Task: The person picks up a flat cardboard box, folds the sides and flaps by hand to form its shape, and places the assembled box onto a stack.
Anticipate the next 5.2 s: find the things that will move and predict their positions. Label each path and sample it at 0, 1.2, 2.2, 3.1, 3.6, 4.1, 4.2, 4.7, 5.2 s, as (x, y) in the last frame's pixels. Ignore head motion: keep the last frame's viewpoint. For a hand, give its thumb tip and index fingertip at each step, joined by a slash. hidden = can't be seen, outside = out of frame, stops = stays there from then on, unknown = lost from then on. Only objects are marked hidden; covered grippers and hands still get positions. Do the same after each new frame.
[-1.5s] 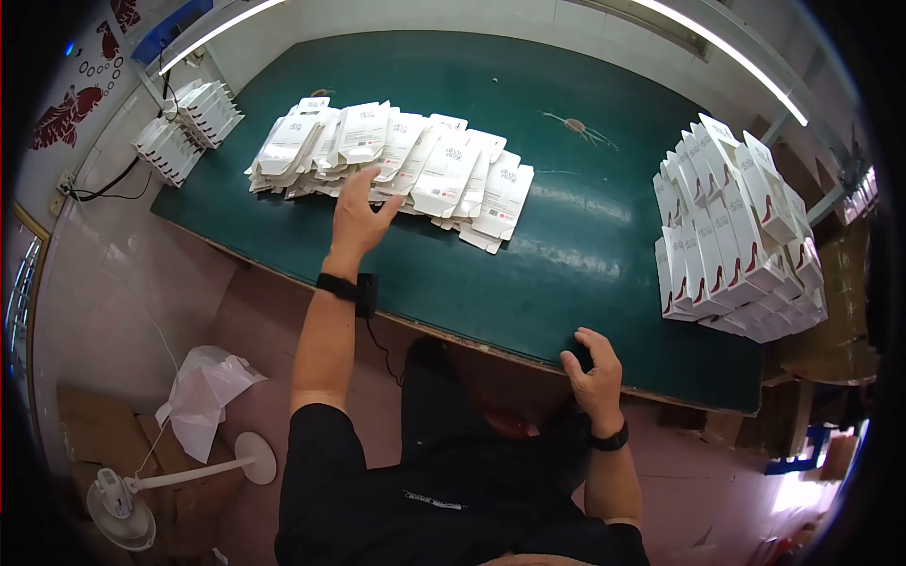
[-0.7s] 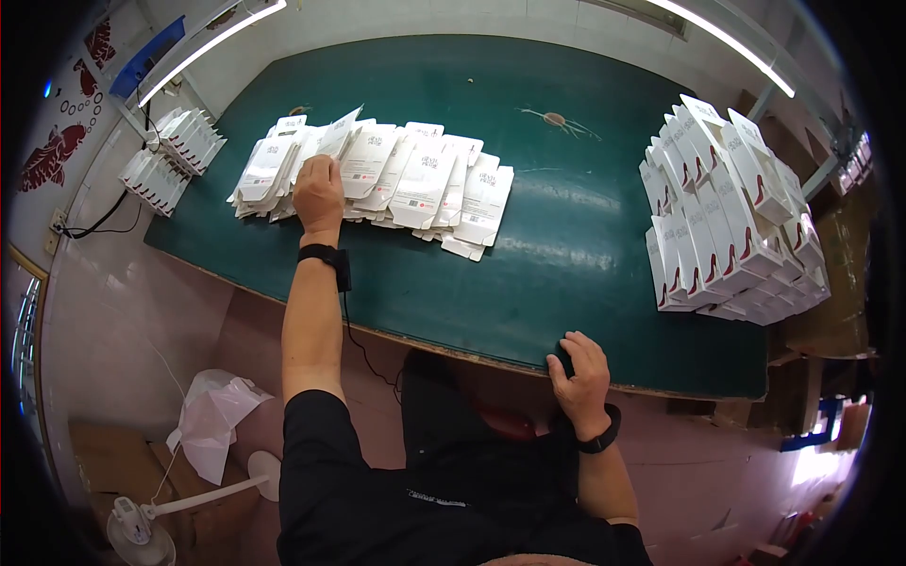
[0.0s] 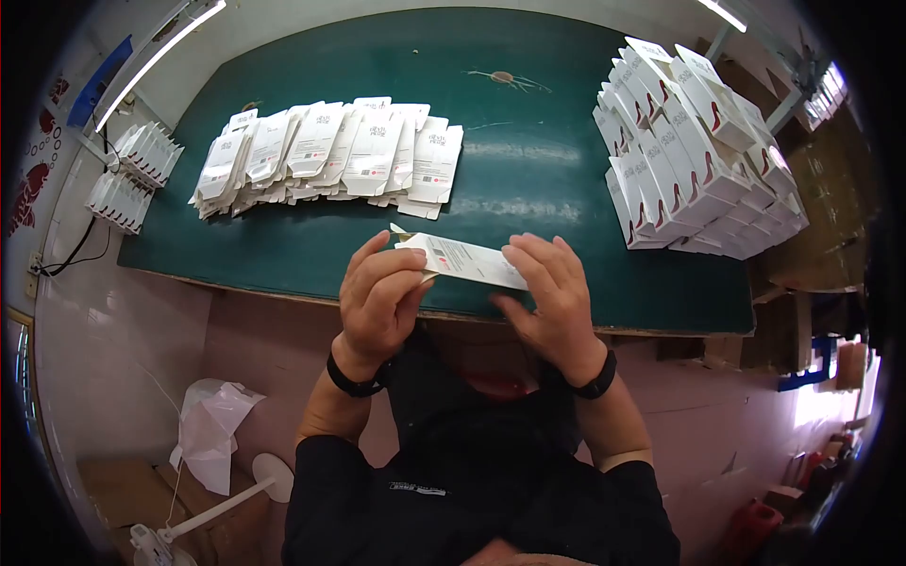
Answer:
white cardboard window box: (460, 260) (499, 295) (509, 304) (499, 292) (510, 314) (508, 312) (507, 314) (520, 331) (524, 337)
left hand: (427, 275)/(415, 273) (496, 316)/(452, 258) (482, 306)/(467, 267) (498, 347)/(475, 274) (480, 348)/(487, 293) (482, 323)/(453, 265) (484, 327)/(457, 266) (492, 347)/(477, 299) (495, 347)/(473, 298)
right hand: (509, 286)/(510, 251) (500, 332)/(534, 261) (512, 321)/(509, 293) (487, 356)/(513, 284) (516, 321)/(524, 283) (511, 324)/(533, 276) (514, 323)/(536, 275) (528, 325)/(544, 291) (537, 326)/(553, 293)

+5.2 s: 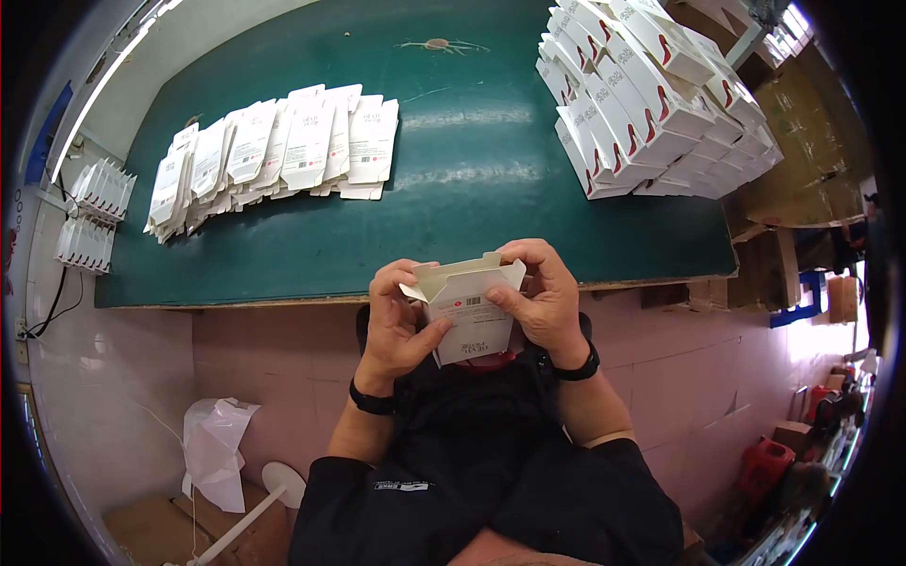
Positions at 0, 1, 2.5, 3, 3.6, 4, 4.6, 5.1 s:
white cardboard window box: (469, 311) (463, 322) (476, 332) (474, 327) (467, 326) (468, 326) (467, 324) (475, 323)
left hand: (450, 324)/(415, 276) (441, 333)/(407, 282) (464, 329)/(466, 295) (453, 315)/(452, 289) (454, 325)/(446, 287) (456, 326)/(448, 302) (454, 324)/(446, 298) (448, 319)/(435, 273)
right hand: (488, 296)/(501, 258) (490, 317)/(505, 275) (485, 315)/(487, 294) (477, 313)/(484, 278) (478, 316)/(480, 289) (478, 318)/(482, 299) (478, 317)/(489, 293) (488, 309)/(497, 278)

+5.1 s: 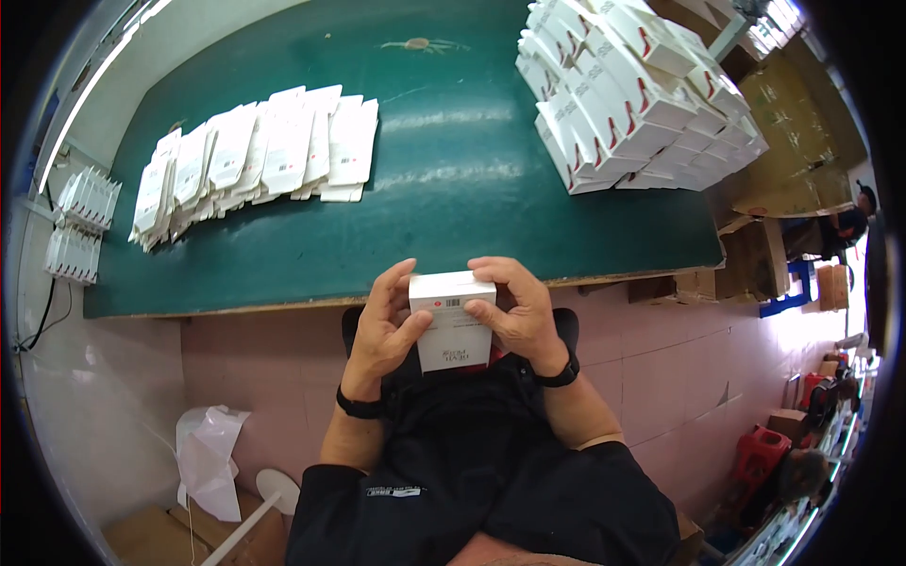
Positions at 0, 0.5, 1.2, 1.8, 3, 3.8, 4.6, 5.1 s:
white cardboard window box: (453, 321) (467, 301) (439, 283) (492, 152) (504, 83) stops
white cardboard window box: (231, 146) (231, 146) (231, 146) (231, 146) (231, 146) (231, 146) (230, 143) (364, 231)
left hand: (429, 318)/(415, 272) (440, 331)/(432, 280) (409, 314)/(420, 279) (397, 280)/(381, 250) unknown
right hand: (469, 307)/(477, 276) (496, 281)/(502, 251) (488, 331)/(499, 250) (510, 193)/(538, 157) (489, 127)/(513, 108) (467, 232)/(475, 206) (474, 250)/(479, 230) (487, 210)/(474, 199)

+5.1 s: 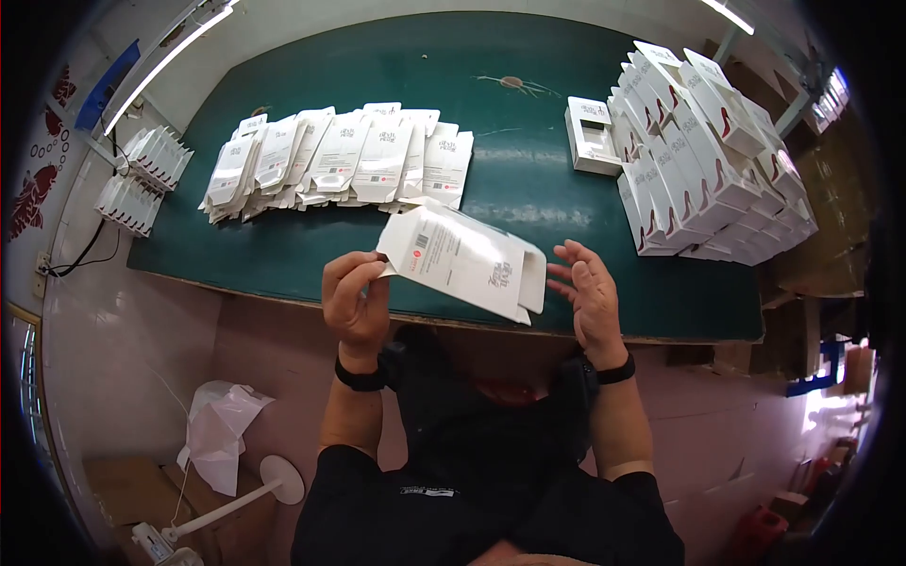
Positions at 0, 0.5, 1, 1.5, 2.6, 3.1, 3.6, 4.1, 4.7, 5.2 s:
white cardboard window box: (460, 260) (481, 317) (477, 300) (492, 313) (499, 321) (508, 337) (506, 343) (506, 347) (509, 351) (509, 361)
left hand: (378, 266)/(376, 265) (422, 297)/(414, 290) (451, 312)/(451, 275) (481, 325)/(455, 280) (479, 326)/(456, 280) (493, 346)/(470, 288) (493, 357)/(476, 302) (494, 360)/(462, 309) (488, 363)/(484, 317) (491, 364)/(502, 334)
right hand: (573, 263)/(560, 249) (514, 320)/(505, 291) (503, 332)/(517, 281) (507, 333)/(519, 283) (519, 327)/(524, 283) (529, 328)/(539, 291) (530, 343)/(542, 307) (531, 345)/(551, 305) (526, 347)/(541, 305) (525, 348)/(529, 318)

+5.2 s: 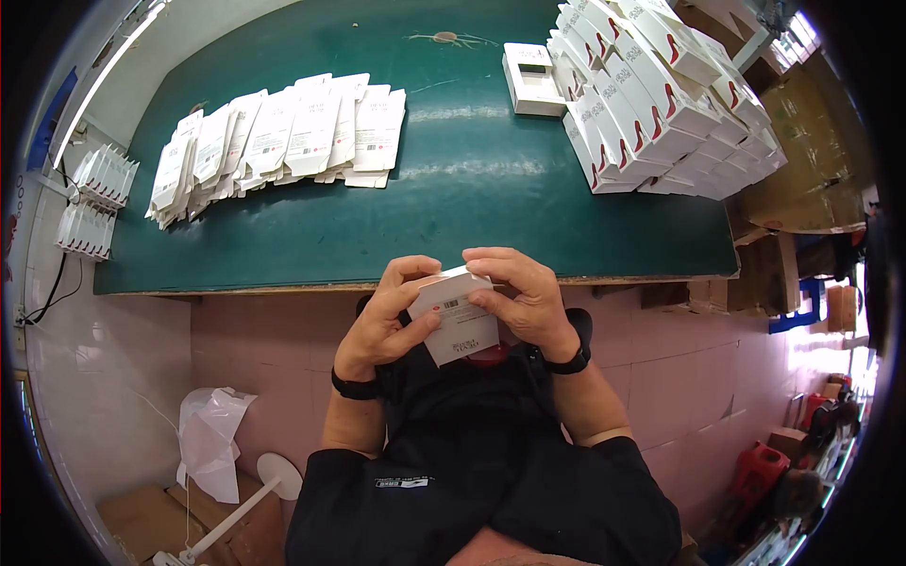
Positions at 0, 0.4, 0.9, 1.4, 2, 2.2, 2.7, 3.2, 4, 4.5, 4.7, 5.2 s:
white cardboard window box: (457, 316) (459, 321) (460, 309) (462, 304) (462, 309) (463, 310) (464, 307) (468, 304) (444, 263) (481, 108) (519, 66) (534, 53)
left hand: (439, 322)/(445, 287) (438, 324)/(446, 298) (438, 304)/(439, 275) (441, 297)/(431, 254) (447, 309)/(440, 280) (449, 311)/(442, 282) (450, 312)/(444, 278) (444, 299)/(434, 256) (434, 296)/(450, 264) (405, 254)/(388, 227) (401, 259)/(383, 234) (403, 263)/(379, 229)
right hand: (472, 299)/(471, 266) (474, 296)/(470, 277) (480, 287)/(474, 269) (475, 294)/(476, 263) (477, 296)/(478, 277) (477, 296)/(480, 279) (478, 298)/(483, 271) (487, 286)/(491, 258) (487, 310)/(491, 239) (508, 175)/(530, 134) (523, 116)/(557, 93) (523, 87)/(558, 74)

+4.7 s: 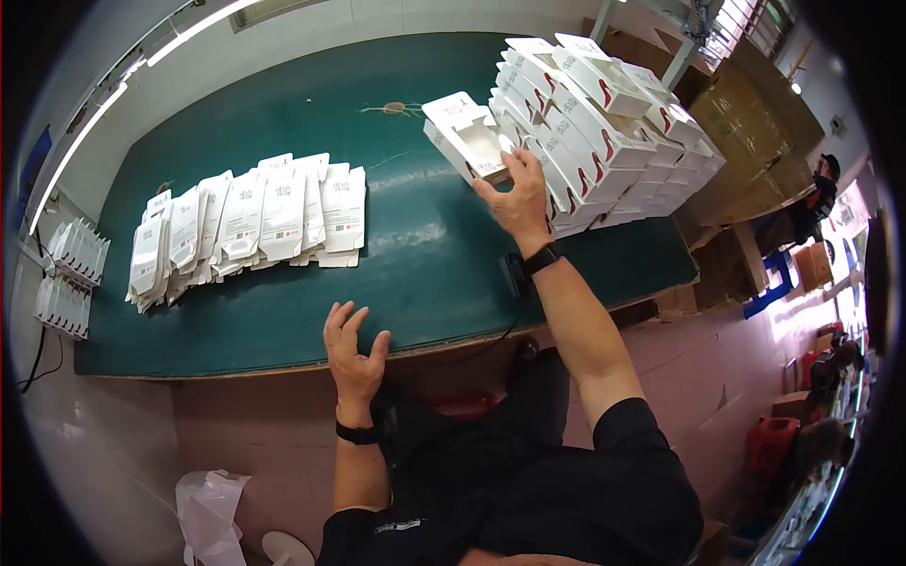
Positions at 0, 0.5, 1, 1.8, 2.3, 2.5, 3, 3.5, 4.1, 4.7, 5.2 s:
white cardboard window box: (469, 136) (480, 118) (479, 124) stops
white cardboard window box: (283, 214) (283, 214) (283, 214) (283, 214) (280, 207) (280, 206) (358, 260) (414, 286) (426, 318) (442, 330) (440, 334)
left hand: (385, 333)/(365, 311) (387, 336)/(360, 308) (388, 335)/(361, 305) (329, 293)/(304, 267) (296, 251)/(289, 243) (290, 246)/(285, 244) (325, 285)/(317, 286) (360, 322)/(321, 299) (430, 341)/(390, 296) (409, 339)/(402, 311) (395, 342)/(400, 316)
right hand: (477, 183)/(504, 156) (472, 153)/(503, 134) (474, 158)/(506, 138) (461, 303)/(464, 276) (464, 308)/(467, 288) (465, 308)/(468, 289) (458, 293)/(464, 256) (455, 313)/(453, 283) (440, 348)/(448, 290) (454, 343)/(446, 309) (462, 336)/(449, 311)

